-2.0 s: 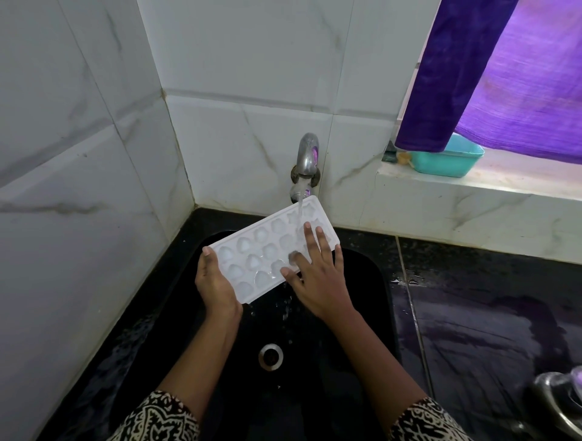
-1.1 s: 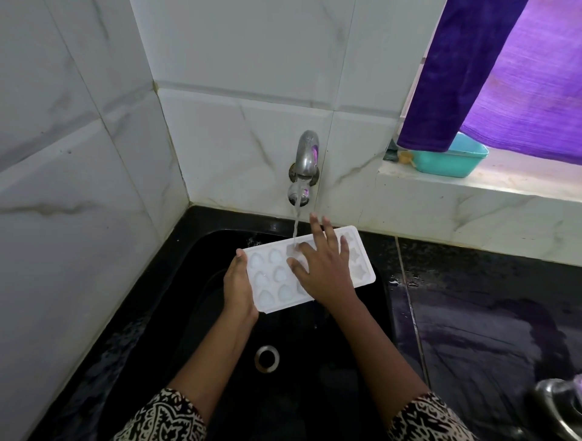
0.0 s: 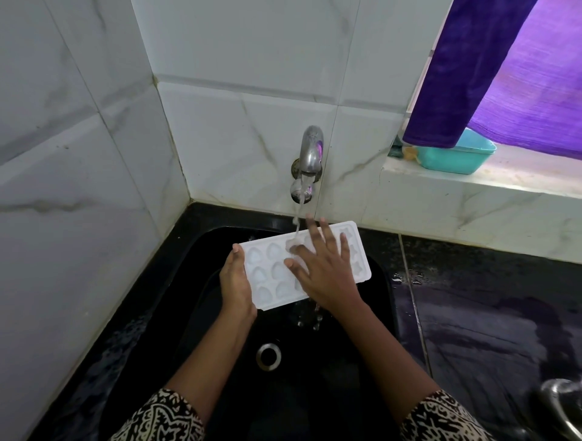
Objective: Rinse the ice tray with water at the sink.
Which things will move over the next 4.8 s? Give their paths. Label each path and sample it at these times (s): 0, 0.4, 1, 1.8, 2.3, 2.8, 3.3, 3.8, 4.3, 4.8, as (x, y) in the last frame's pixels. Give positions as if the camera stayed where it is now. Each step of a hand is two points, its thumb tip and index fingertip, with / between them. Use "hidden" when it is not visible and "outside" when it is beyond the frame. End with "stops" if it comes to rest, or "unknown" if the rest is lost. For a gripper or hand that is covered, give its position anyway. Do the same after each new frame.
white plastic ice tray: (305, 265) (308, 263) (308, 261) (302, 256) (306, 248) (305, 247) (302, 246) (299, 247) (298, 243) (301, 247)
left hand: (237, 244)/(254, 247) (240, 243)/(257, 246) (240, 240)/(258, 243) (231, 239)/(252, 242) (234, 235)/(257, 239) (232, 240)/(253, 240) (234, 239)/(253, 240) (232, 239)/(252, 240) (229, 235)/(247, 236) (233, 239)/(252, 241)

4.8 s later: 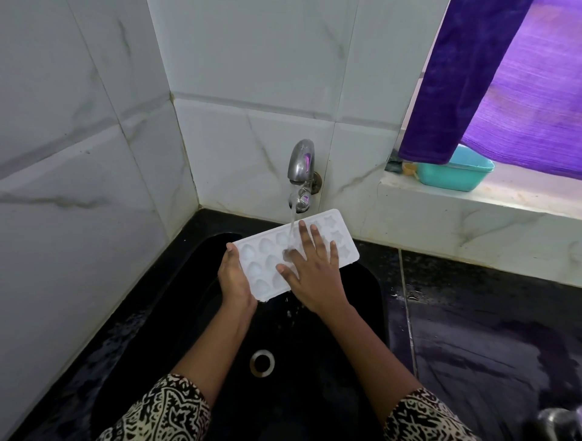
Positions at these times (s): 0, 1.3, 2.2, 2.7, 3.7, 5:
white plastic ice tray: (296, 255) (286, 251) (287, 250) (290, 253) (320, 260) (317, 268)
left hand: (231, 242)/(250, 246) (222, 241)/(242, 244) (225, 240)/(242, 244) (228, 244)/(247, 247) (256, 237)/(274, 245) (258, 237)/(276, 246)
right hand: (279, 264)/(285, 253) (273, 282)/(283, 269) (275, 279)/(282, 266) (287, 275)/(292, 268) (289, 255)/(292, 242) (283, 259)/(285, 249)

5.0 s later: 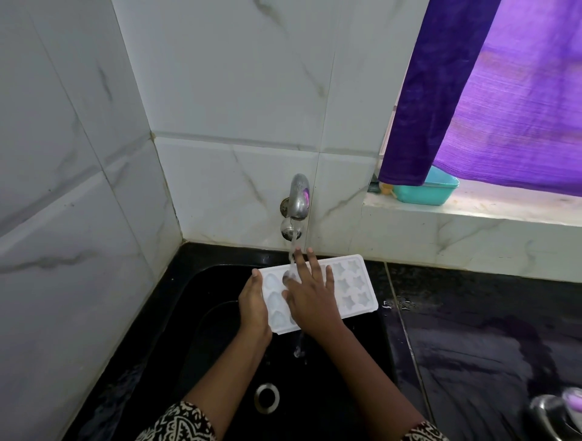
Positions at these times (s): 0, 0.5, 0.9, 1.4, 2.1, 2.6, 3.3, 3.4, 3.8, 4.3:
white plastic ice tray: (316, 294) (315, 293) (313, 292) (315, 290) (313, 293) (317, 289) (316, 284) (318, 284) (312, 282) (311, 285)
right hand: (284, 289)/(284, 279) (281, 287)/(281, 276) (283, 294)/(282, 278) (287, 292)/(289, 288) (277, 289)/(281, 285) (304, 292)/(301, 281) (288, 293)/(291, 290) (280, 294)/(289, 293) (273, 302)/(282, 291) (283, 294)/(286, 294)

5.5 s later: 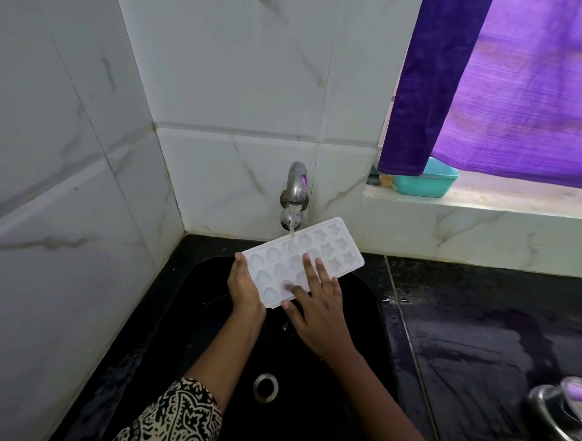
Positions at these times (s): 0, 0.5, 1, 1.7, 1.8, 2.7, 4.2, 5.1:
white plastic ice tray: (302, 262) (301, 264) (301, 264) (298, 265) (298, 267) (301, 265) (303, 263) (319, 274)
left hand: (240, 252)/(258, 255) (242, 255)/(261, 258) (239, 256)/(257, 258) (236, 257)/(253, 259) (238, 256)/(254, 257) (241, 251)/(257, 254) (246, 251)/(263, 254) (259, 256)/(281, 263)
right hand: (285, 300)/(287, 288) (275, 301)/(283, 291) (284, 298)/(284, 295) (280, 304)/(280, 296) (280, 303)/(282, 293) (283, 300)/(286, 295) (279, 295)/(285, 292) (281, 278)/(282, 270)

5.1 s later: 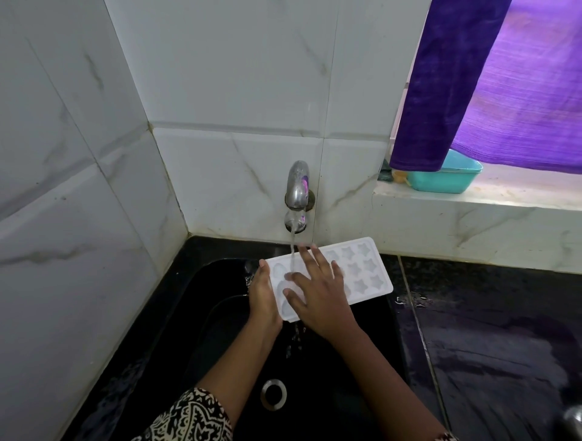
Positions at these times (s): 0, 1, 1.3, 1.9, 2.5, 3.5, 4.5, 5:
white plastic ice tray: (327, 279) (342, 293) (340, 294) (342, 296) (342, 296) (334, 286) (326, 275) (328, 278)
left hand: (262, 260)/(287, 266) (278, 264)/(309, 271) (277, 266)/(309, 272) (278, 267)/(309, 272) (277, 267)/(311, 274) (271, 267)/(303, 270) (266, 262)/(295, 264) (268, 266)/(295, 269)
right hand: (285, 286)/(286, 276) (287, 284)/(293, 285) (289, 285)/(294, 285) (293, 313)/(297, 305) (287, 285)/(288, 283) (287, 310)/(283, 301) (286, 302)/(282, 298) (284, 297)/(286, 300)

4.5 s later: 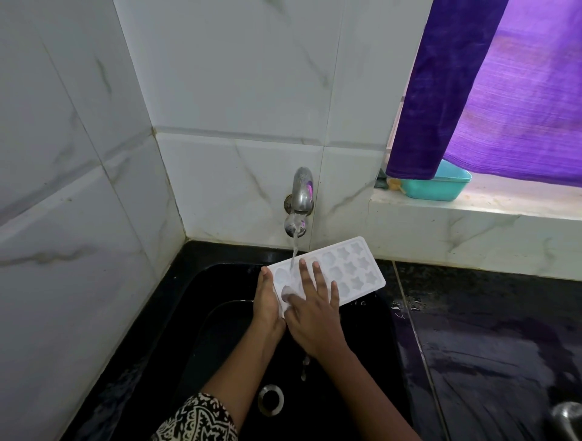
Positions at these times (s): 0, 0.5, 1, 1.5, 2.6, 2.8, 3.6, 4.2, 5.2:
white plastic ice tray: (325, 279) (327, 282) (325, 282) (323, 283) (320, 283) (319, 276) (316, 273) (307, 268) (315, 279)
left hand: (266, 266)/(294, 268) (268, 270)/(294, 273) (267, 269)/(295, 270) (260, 269)/(294, 272) (260, 267)/(289, 272) (258, 265)/(288, 268) (257, 266)/(285, 268) (249, 269)/(278, 269) (257, 275)/(284, 274)
right hand: (287, 305)/(282, 302) (286, 300)/(286, 303) (286, 305)/(283, 301) (276, 307)/(284, 305) (295, 307)/(286, 297) (304, 316)/(297, 297) (291, 314)/(290, 309) (283, 317)/(283, 312) (287, 321)/(286, 321)

